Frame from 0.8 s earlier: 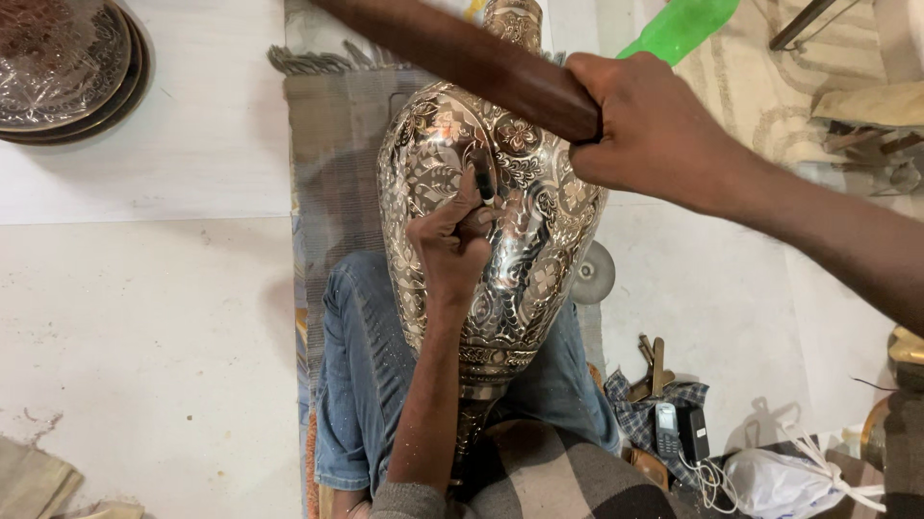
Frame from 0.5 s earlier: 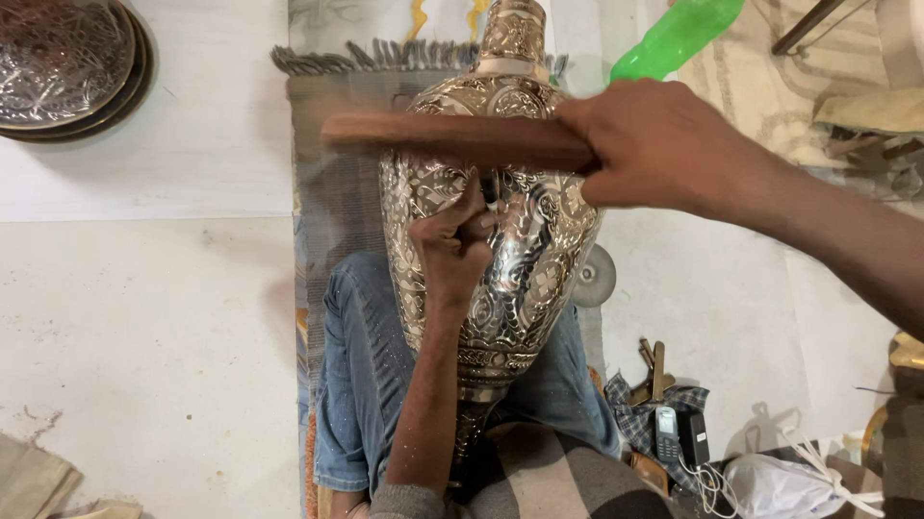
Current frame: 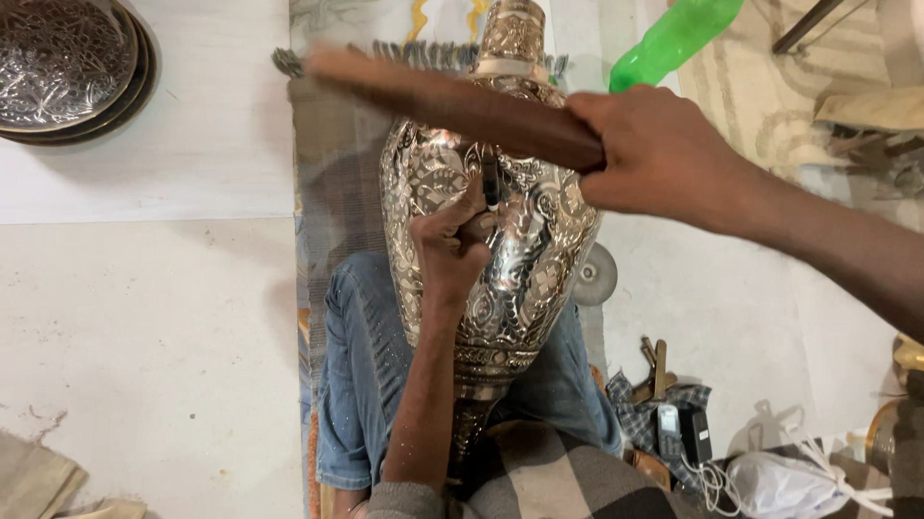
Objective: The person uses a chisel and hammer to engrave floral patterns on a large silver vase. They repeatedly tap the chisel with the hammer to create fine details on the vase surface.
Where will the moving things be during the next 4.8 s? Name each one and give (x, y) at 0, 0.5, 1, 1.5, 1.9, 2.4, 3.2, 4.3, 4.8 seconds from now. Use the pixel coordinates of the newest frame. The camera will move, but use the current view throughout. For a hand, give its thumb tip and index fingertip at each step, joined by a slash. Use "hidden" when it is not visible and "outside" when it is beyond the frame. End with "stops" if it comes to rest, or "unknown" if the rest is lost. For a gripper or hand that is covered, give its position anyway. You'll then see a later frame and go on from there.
brown wooden mallet stick: (465, 110) (659, 244) (648, 276) (650, 226) (676, 155) (621, 147) (696, 133) (741, 142) (722, 98)
small dark metal chisel: (491, 182) (472, 149) (524, 119) (574, 159) (577, 162) (575, 165) (578, 167) (582, 157) (581, 158)
left hand: (474, 214)/(493, 193) (482, 188)/(485, 153) (516, 161)/(539, 122) (530, 171)/(578, 145) (533, 177)/(579, 155) (539, 175)/(584, 155) (534, 171)/(582, 159) (542, 172)/(588, 144) (537, 169)/(584, 153)
right hand: (593, 180)/(588, 143) (592, 307)/(602, 297) (592, 333)/(599, 325) (602, 299)/(607, 293) (639, 252)/(652, 234) (650, 216)/(668, 215) (638, 227)/(644, 213) (649, 202)/(665, 190) (646, 201)/(657, 194)

